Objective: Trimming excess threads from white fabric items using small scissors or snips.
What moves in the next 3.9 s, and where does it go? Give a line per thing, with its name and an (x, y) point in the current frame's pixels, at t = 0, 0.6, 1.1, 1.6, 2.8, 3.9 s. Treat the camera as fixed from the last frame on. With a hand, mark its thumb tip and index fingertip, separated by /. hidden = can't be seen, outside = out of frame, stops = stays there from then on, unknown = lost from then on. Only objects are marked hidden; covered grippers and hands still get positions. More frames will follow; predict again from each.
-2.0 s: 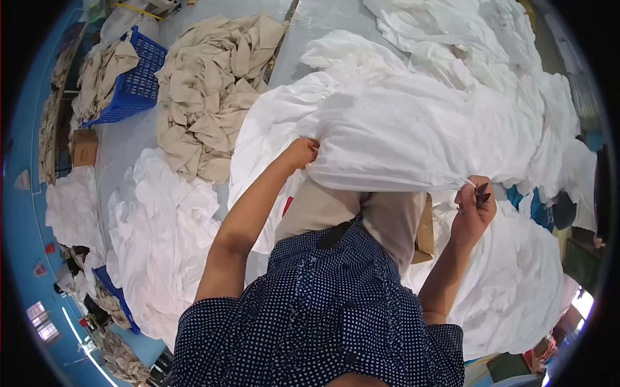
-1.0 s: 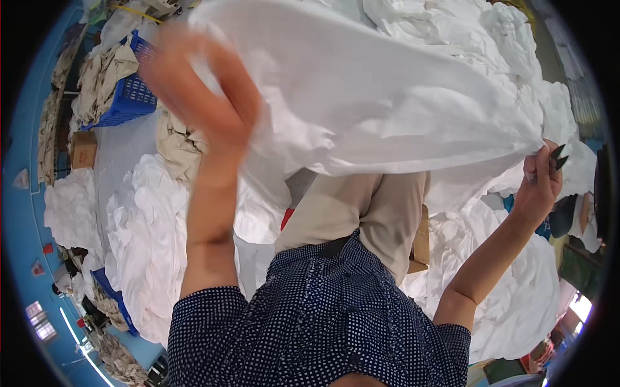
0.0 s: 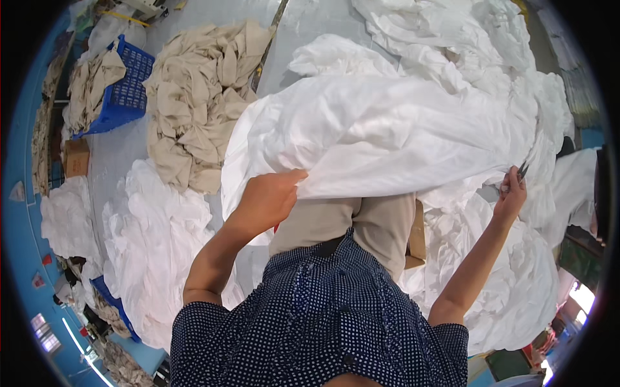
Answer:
white fabric garment: (378, 140) (400, 132) (403, 116) (376, 153) (356, 160) (361, 157)
black thread snips: (522, 172) (521, 191) (514, 175) (489, 183) (352, 230) (353, 211)
left hand: (295, 181)/(308, 170) (338, 120)/(340, 120) (329, 131)/(342, 113) (308, 213)/(315, 214) (319, 223)/(326, 203) (337, 209)/(338, 208)
right hand: (516, 166)/(514, 168) (512, 186)/(511, 183) (508, 167)/(506, 166) (482, 179)/(480, 179) (344, 232)/(342, 220) (349, 214)/(359, 209)

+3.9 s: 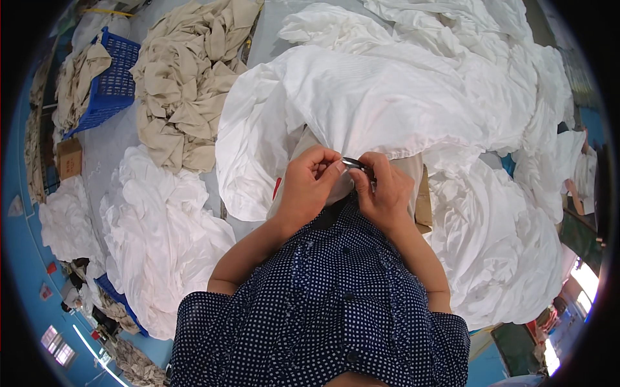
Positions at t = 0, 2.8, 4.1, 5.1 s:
white fabric garment: (363, 106) (372, 60) (420, 93) (421, 103)
black thread snips: (358, 165) hidden (483, 86) (485, 159)
left hand: (341, 164)/(342, 164) (271, 83)/(288, 63) (352, 68)/(340, 99) (346, 138)/(349, 126)
right hand: (354, 169)/(365, 162) (566, 88)/(558, 60) (478, 78)/(478, 79) (465, 149)/(468, 147)

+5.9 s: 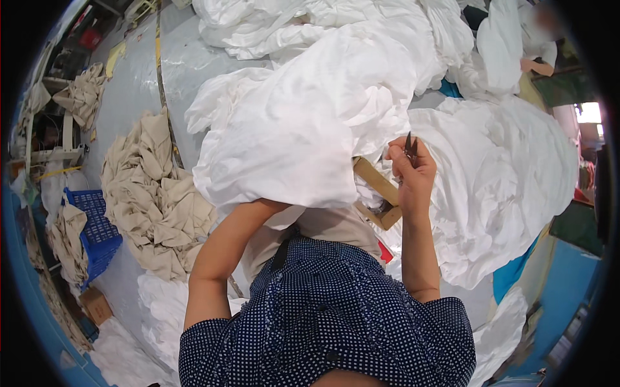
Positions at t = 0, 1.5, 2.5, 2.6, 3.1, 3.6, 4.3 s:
black thread snips: (411, 150) (401, 162) (383, 142) (394, 142) (361, 171) (394, 174) (379, 167)
left hand: (310, 183)/(310, 155) (311, 167)/(306, 143) (343, 175)/(343, 173) (340, 170)/(341, 172) (341, 169)/(345, 168) (344, 175)/(346, 172) (349, 177)/(349, 176)
right hand: (394, 149)/(393, 145) (384, 159)/(387, 155) (377, 148)/(374, 148) (389, 150)/(387, 148) (357, 173)/(365, 171) (380, 178)/(380, 173) (367, 169)/(365, 173)

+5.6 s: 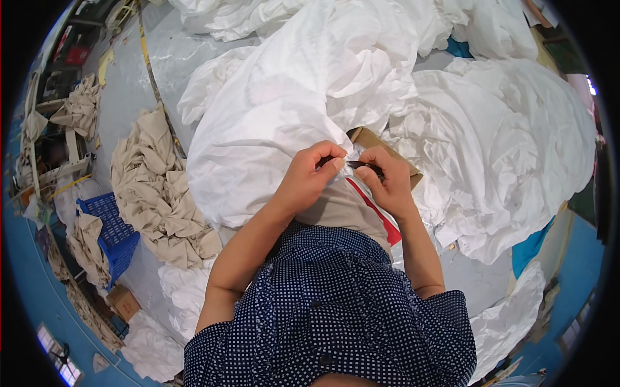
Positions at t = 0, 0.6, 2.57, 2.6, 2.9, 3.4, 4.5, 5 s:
white fabric garment: (291, 111) (288, 109) (272, 112) (272, 111) (271, 111) (268, 112) (270, 126) (268, 137)
black thread snips: (363, 165) (377, 138) (327, 160) (325, 159) (327, 160) (376, 180) (336, 183) (318, 188)
left hand: (340, 160)/(344, 159) (316, 151)/(324, 147) (301, 164)/(304, 157) (301, 163)/(304, 157) (301, 165)/(303, 159) (299, 173)/(304, 160) (310, 189)/(312, 181) (297, 203)/(297, 198)
right hand: (360, 168)/(364, 161) (360, 149)/(359, 145) (320, 163)/(330, 154) (320, 163)/(330, 154) (319, 164)/(329, 157) (355, 189)/(356, 185) (327, 195)/(326, 191) (317, 193)/(325, 181)

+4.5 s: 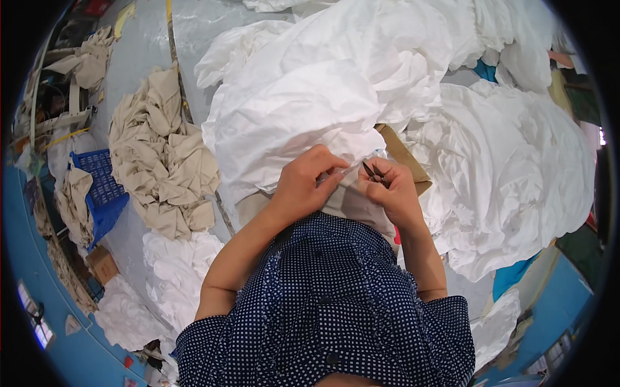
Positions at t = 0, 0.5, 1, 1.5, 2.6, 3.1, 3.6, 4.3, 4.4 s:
white fabric garment: (310, 102) (305, 113) (303, 114) (300, 118) (308, 111) (305, 109) (306, 106) (307, 99) (307, 99)
black thread snips: (373, 174) (349, 175) (344, 181) (368, 176) (361, 168) (345, 177) (352, 177) (361, 150) (367, 147)
left hand: (341, 176)/(345, 167) (324, 187)/(326, 182) (324, 192)/(328, 187) (326, 208)/(328, 212) (318, 176)/(327, 167) (319, 177)/(320, 174) (319, 168)/(325, 161) stops
right hand: (361, 185)/(361, 180) (347, 181)/(357, 169) (344, 185)/(355, 178) (344, 184)/(358, 171) (346, 173)/(351, 178) (336, 180)/(339, 168) (342, 182)/(349, 183) (346, 155)/(348, 154) (349, 153)/(352, 151)

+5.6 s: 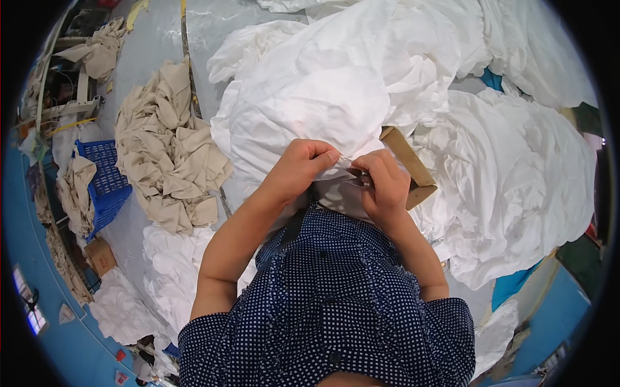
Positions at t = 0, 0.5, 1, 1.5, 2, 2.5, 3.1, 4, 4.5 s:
black thread snips: (363, 176) (372, 165) (352, 165) (356, 178) (380, 158) (365, 146) (404, 172) (363, 163) (370, 162)
right hand: (365, 176)/(359, 166) (358, 174)/(368, 163) (353, 171)/(365, 165) (354, 172)/(354, 168) (361, 163)/(360, 163) (352, 145)/(354, 147) (383, 194)/(381, 187) (358, 163)/(367, 159) (357, 157)/(359, 154)

